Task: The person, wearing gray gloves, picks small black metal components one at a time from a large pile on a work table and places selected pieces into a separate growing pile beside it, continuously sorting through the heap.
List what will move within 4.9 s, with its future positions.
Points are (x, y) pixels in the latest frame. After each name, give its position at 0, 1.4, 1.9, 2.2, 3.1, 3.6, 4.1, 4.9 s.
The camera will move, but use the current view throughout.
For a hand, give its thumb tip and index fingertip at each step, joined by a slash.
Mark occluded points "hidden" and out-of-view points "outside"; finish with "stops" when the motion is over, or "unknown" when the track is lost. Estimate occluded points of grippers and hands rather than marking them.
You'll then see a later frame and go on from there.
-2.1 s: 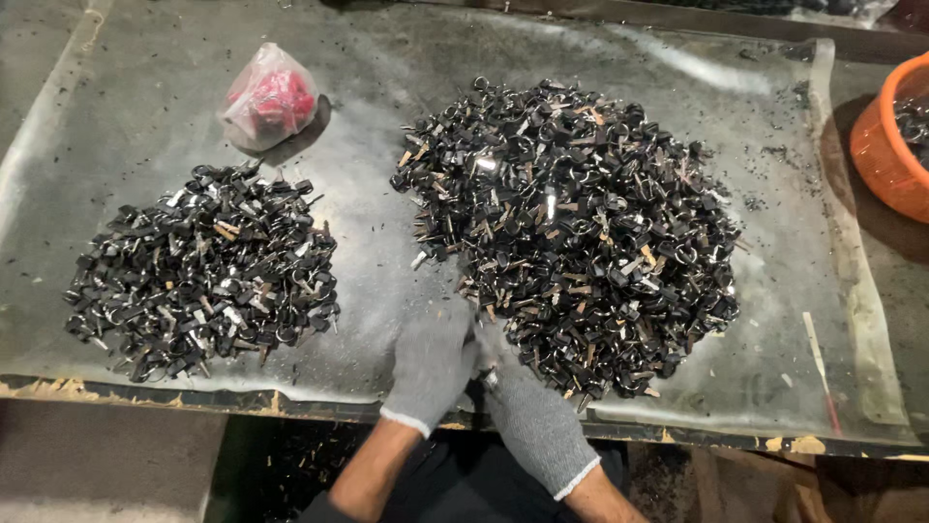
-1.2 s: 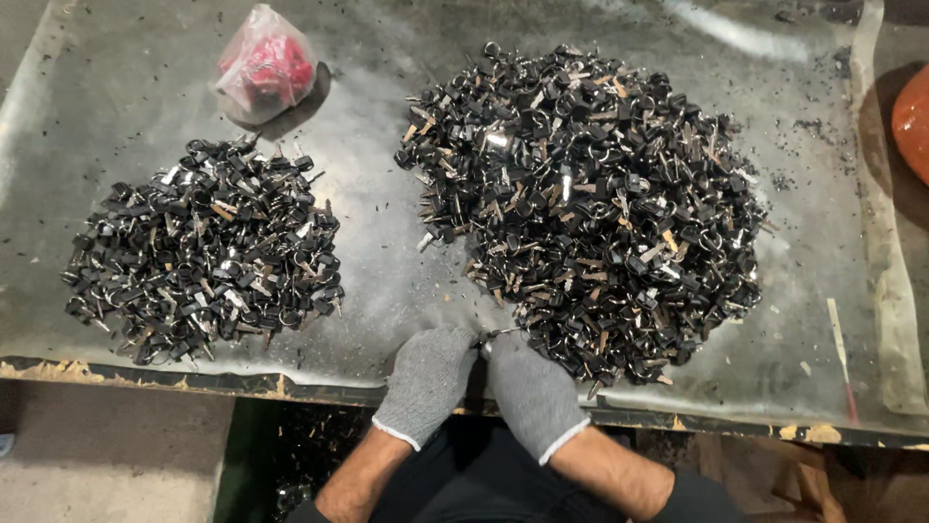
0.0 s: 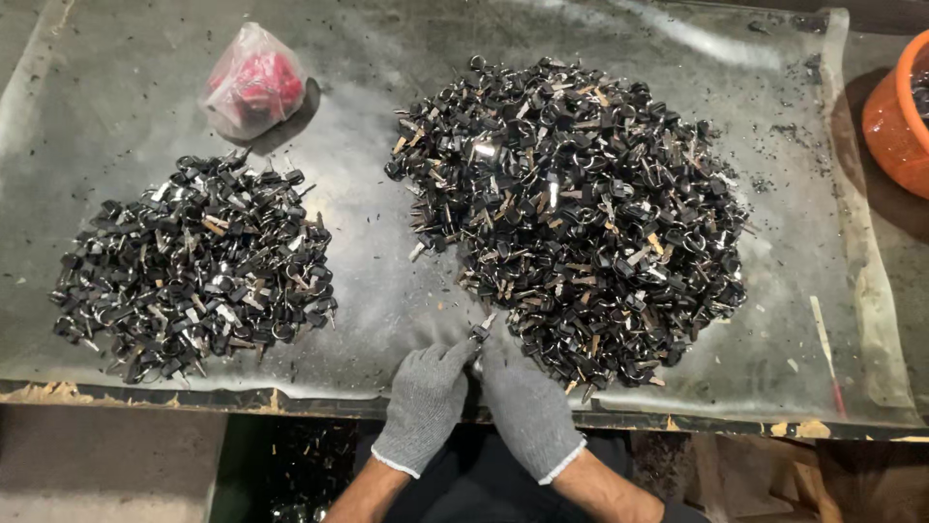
small metal trimming tool: (478, 365) (500, 381) (497, 366) (480, 356) (490, 360) (488, 360) (476, 365) (478, 368)
left hand: (457, 375)/(467, 344) (471, 377)/(471, 366) (461, 362)/(454, 346) (459, 362)/(458, 352) (458, 367)/(460, 352) (463, 369)/(465, 354) (457, 375)/(470, 344) (463, 378)/(460, 378)
right hand: (499, 374)/(506, 320) (497, 400)/(504, 368) (495, 384)/(506, 345) (481, 371)/(493, 353) (489, 374)/(493, 359) (489, 382)/(495, 322) (489, 378)/(495, 320) (488, 384)/(498, 358)

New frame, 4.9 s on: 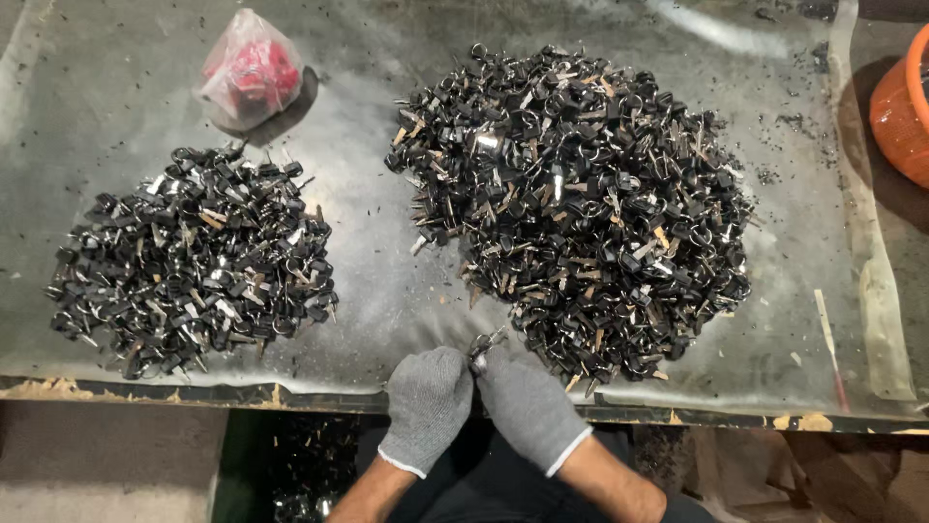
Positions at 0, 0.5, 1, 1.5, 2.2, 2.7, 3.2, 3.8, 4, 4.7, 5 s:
small metal trimming tool: (479, 362) (481, 376) (497, 353) (489, 358) (486, 355) (489, 356) (490, 353) (491, 350) (479, 353) (483, 350) (475, 345)
bunch of black-headed keys: (482, 344) (482, 346) (483, 346) (478, 339) (479, 340) (449, 331) hidden hidden hidden hidden hidden
left hand: (464, 372)/(461, 371) (457, 377)/(461, 368) (469, 376)/(466, 365) (462, 362)/(459, 354) (459, 367)/(462, 356) (446, 334)/(435, 344) (492, 342)/(493, 319) (459, 356)/(466, 341) stops
right hand: (489, 377)/(499, 352) (503, 380)/(503, 358) (490, 368)/(505, 359) (507, 365)/(508, 347) (491, 371)/(507, 346) (482, 370)/(497, 345) (512, 380)/(508, 342) (486, 372)/(501, 356) (496, 366)/(498, 359) (489, 371)/(507, 358) (498, 368)/(498, 355)

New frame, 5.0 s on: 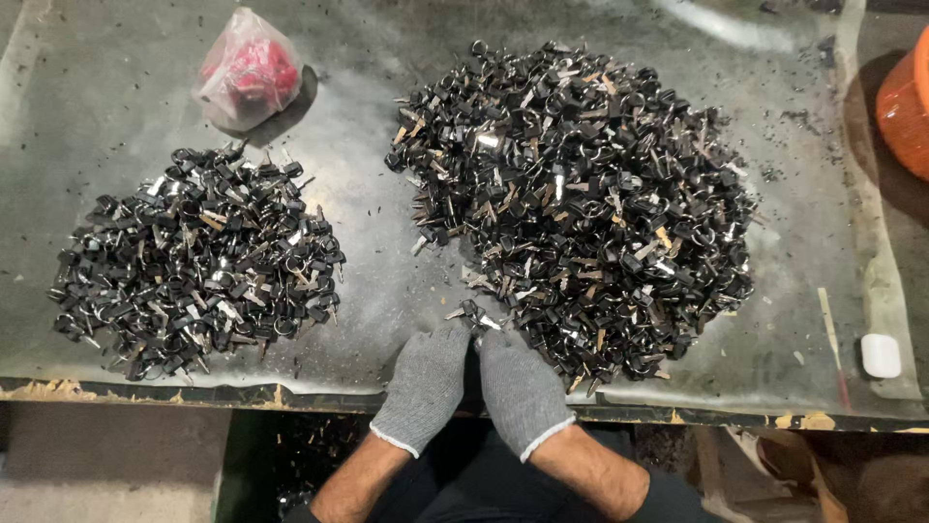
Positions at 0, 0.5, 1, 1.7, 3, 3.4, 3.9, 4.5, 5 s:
small metal trimming tool: (478, 343) (493, 341) (482, 337) (494, 333) (503, 337) (505, 352) (509, 358) (487, 346) (481, 343)
left hand: (456, 359)/(462, 338) (460, 346)/(463, 330) (458, 347)/(464, 337) (464, 355)/(455, 331) (469, 356)/(460, 350) (480, 369)/(469, 359) (463, 356)/(448, 332) (457, 361)/(454, 334) (454, 357)/(452, 330)
right hand: (500, 366)/(500, 353) (499, 362)/(500, 345) (501, 358)/(505, 339) (491, 351)/(502, 335) (494, 355)/(512, 340) (497, 369)/(510, 343) (505, 376)/(522, 349) (488, 364)/(498, 312) (496, 366)/(504, 334)

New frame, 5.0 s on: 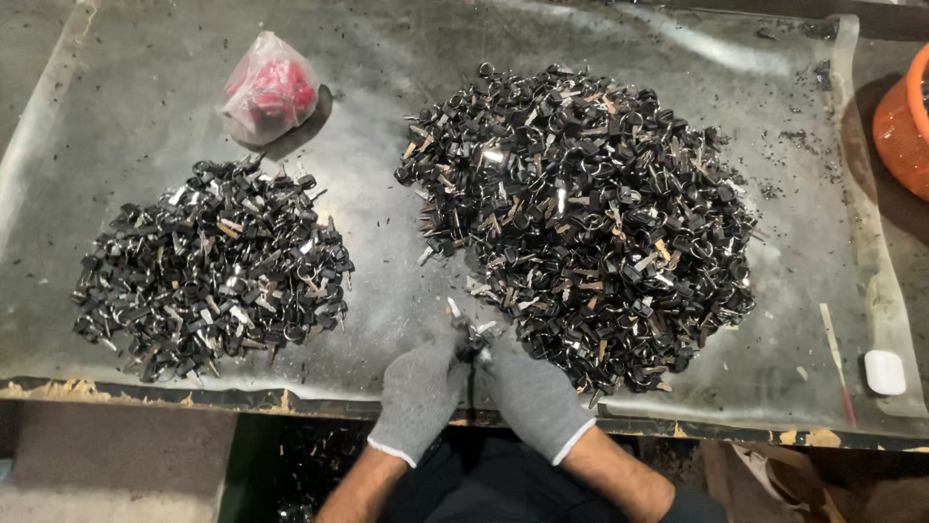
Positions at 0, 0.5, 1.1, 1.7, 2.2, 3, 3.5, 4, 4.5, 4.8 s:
small metal trimming tool: (485, 354) (476, 359) (478, 360) (484, 371) (480, 390) (485, 364) (489, 365) (488, 362) (483, 362) (493, 377)
bunch of black-headed keys: (470, 334) (476, 329) (475, 331) (487, 350) (493, 352) (473, 341) (476, 342) (479, 344) (477, 339) (483, 354)
left hand: (457, 368)/(456, 341) (457, 367)/(463, 353) (454, 374)/(458, 337) (468, 377)/(461, 376) (483, 342)/(505, 317) (453, 378)/(454, 356) (460, 381)/(466, 360) (460, 378)/(465, 356) (456, 379)/(465, 346) (469, 377)/(460, 373)
right hand: (499, 378)/(507, 346) (492, 371)/(501, 342) (477, 384)/(486, 359) (485, 394)/(498, 379) (484, 411)/(498, 395) (481, 383)/(492, 361) (496, 376)/(506, 366) (500, 372)/(502, 360) (476, 390)/(485, 369) (497, 396)/(509, 387)

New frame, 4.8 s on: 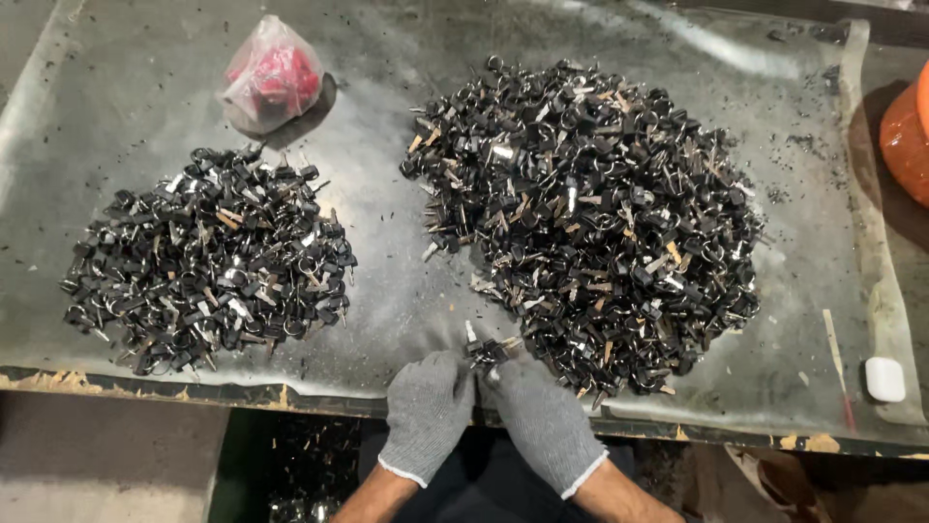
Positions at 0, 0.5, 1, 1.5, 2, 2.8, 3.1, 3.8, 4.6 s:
small metal trimming tool: (492, 375) (521, 359) (499, 379) (501, 371) (477, 356) (476, 348) (479, 349) (485, 347) (473, 365)
bunch of black-headed keys: (483, 352) (475, 342) (475, 318) (482, 323) stops
left hand: (468, 375)/(459, 371) (456, 369)/(452, 352) (475, 364)/(481, 326) (462, 355)/(462, 323) (452, 360)/(456, 349) (455, 362)/(462, 341) (455, 368)/(463, 343) (452, 359)/(455, 330) (452, 371)/(468, 346)
right hand: (496, 394)/(508, 385) (518, 375)/(535, 369) (494, 399)/(505, 363) (494, 389)/(503, 346) (479, 366)/(496, 361) (491, 362)/(493, 345) (487, 365)/(496, 357) (479, 363)/(492, 349) (494, 378)/(506, 345)

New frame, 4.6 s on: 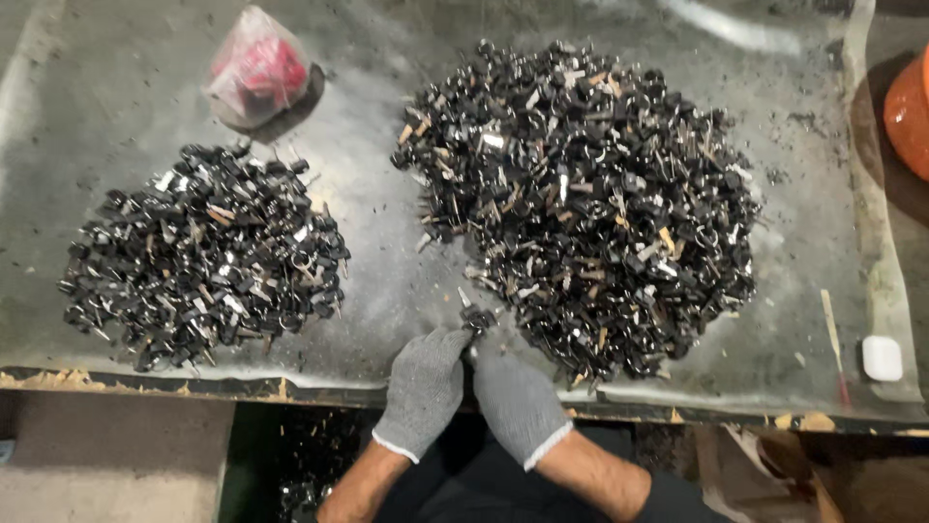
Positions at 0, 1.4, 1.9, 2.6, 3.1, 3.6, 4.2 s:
small metal trimming tool: (473, 353) (503, 343) (485, 352) (477, 343) (482, 334) (477, 349) (501, 350)
bunch of black-headed keys: (433, 234) (470, 328) (467, 329) (477, 322) (475, 319) (479, 322) (476, 333)
left hand: (451, 360)/(467, 335) (461, 351)/(456, 337) (453, 350)/(453, 325) (453, 359)/(463, 336) (453, 351)/(459, 336) (457, 359)/(450, 358) (471, 366)/(460, 361)
right hand: (494, 366)/(506, 332) (506, 368)/(516, 362) (482, 364)/(487, 336) (492, 355)/(505, 317) (479, 350)/(492, 333) (487, 361)/(495, 337) (496, 368)/(508, 334)

